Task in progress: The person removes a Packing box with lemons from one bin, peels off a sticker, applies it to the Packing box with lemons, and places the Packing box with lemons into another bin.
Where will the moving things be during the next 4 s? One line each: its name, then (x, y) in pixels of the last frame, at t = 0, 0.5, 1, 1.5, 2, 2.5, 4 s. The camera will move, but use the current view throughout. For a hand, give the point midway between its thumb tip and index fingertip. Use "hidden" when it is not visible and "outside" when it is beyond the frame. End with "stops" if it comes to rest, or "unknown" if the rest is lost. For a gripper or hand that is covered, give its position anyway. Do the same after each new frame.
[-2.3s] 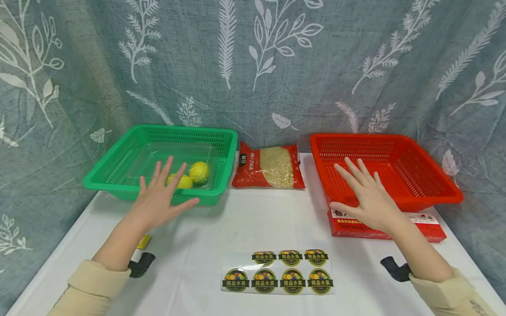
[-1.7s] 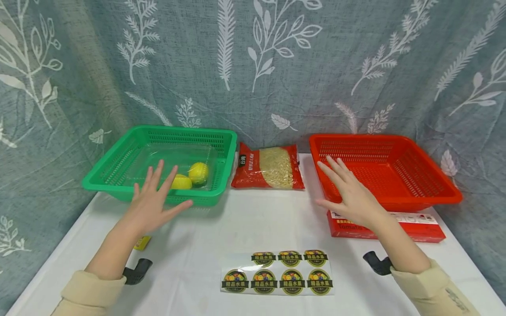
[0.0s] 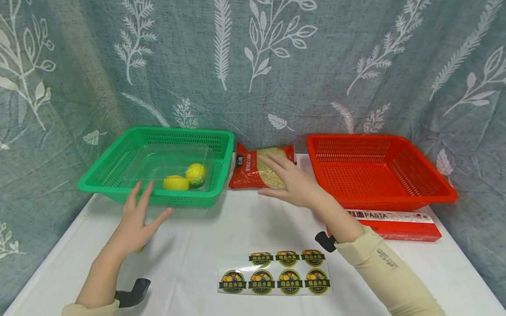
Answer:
left hand: (153, 193) (142, 194) (139, 196) (138, 194) (145, 188) stops
right hand: (250, 174) (241, 172) (240, 170) (236, 170) (230, 170) (222, 169) (194, 169)

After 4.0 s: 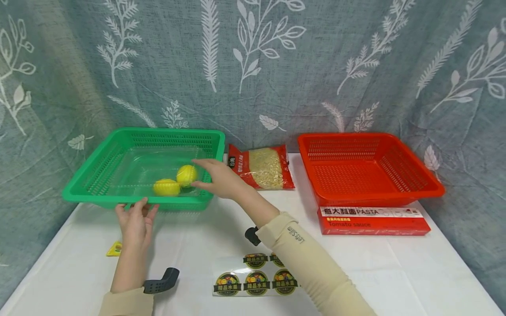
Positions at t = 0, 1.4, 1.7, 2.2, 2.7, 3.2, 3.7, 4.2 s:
right hand: (185, 172) (168, 175) (169, 174) (171, 172) (171, 173) (174, 171) stops

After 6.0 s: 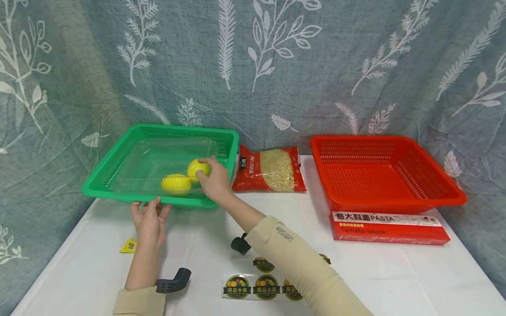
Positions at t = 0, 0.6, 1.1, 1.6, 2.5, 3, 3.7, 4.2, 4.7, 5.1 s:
clear plastic box with lemons: (167, 164) (176, 160) (185, 160) (198, 164) (236, 173) (260, 180) (275, 186) (277, 193) (276, 200) (276, 206)
right hand: (191, 166) (205, 160) (218, 157) (234, 161) (272, 173) (297, 183) (310, 189) (311, 198) (309, 205) (307, 211)

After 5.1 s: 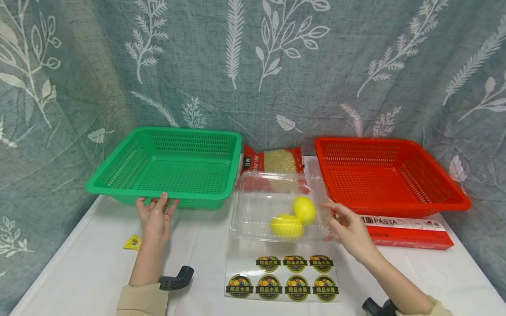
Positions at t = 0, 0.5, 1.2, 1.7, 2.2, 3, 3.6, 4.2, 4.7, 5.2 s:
left hand: (152, 189) (151, 191) (151, 191) (151, 190) (152, 190) (166, 195) (187, 211) (209, 228) (221, 241) (232, 252)
right hand: (312, 211) (310, 217) (309, 216) (307, 216) (307, 216) (309, 214) (312, 218) (293, 237) (277, 245) (267, 249)

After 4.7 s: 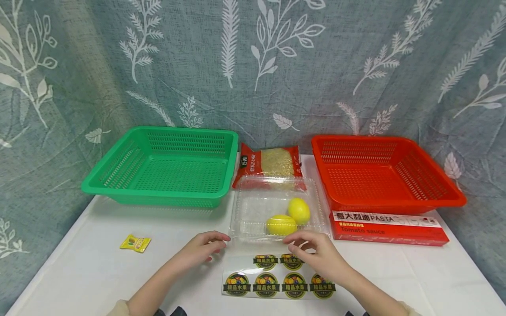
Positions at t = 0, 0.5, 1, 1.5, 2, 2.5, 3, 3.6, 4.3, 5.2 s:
left hand: (219, 239) (230, 250) (233, 254) (234, 258) (237, 261) (236, 264) (240, 261) (241, 255) stops
right hand: (274, 242) (264, 246) (255, 249) (250, 252) (248, 254) (249, 258) (250, 260) (250, 259) (250, 256) (253, 253)

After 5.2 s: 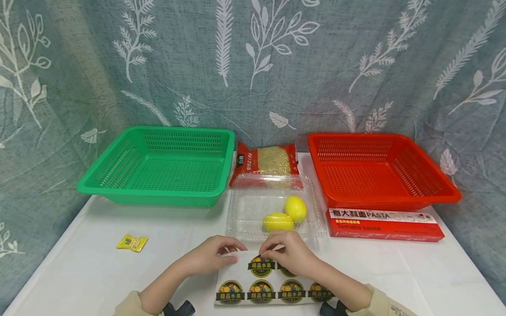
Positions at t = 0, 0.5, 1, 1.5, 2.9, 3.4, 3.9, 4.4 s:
round black and gold sticker: (262, 266) (261, 263) (269, 257) (271, 257) (277, 248) (276, 247) (274, 246) (267, 236)
left hand: (234, 252) (230, 253) (229, 251) (230, 251) (242, 243) (253, 241) (253, 240) (245, 232)
right hand: (250, 252) (254, 251) (262, 246) (265, 245) (269, 237) (268, 236) (265, 235) (273, 228)

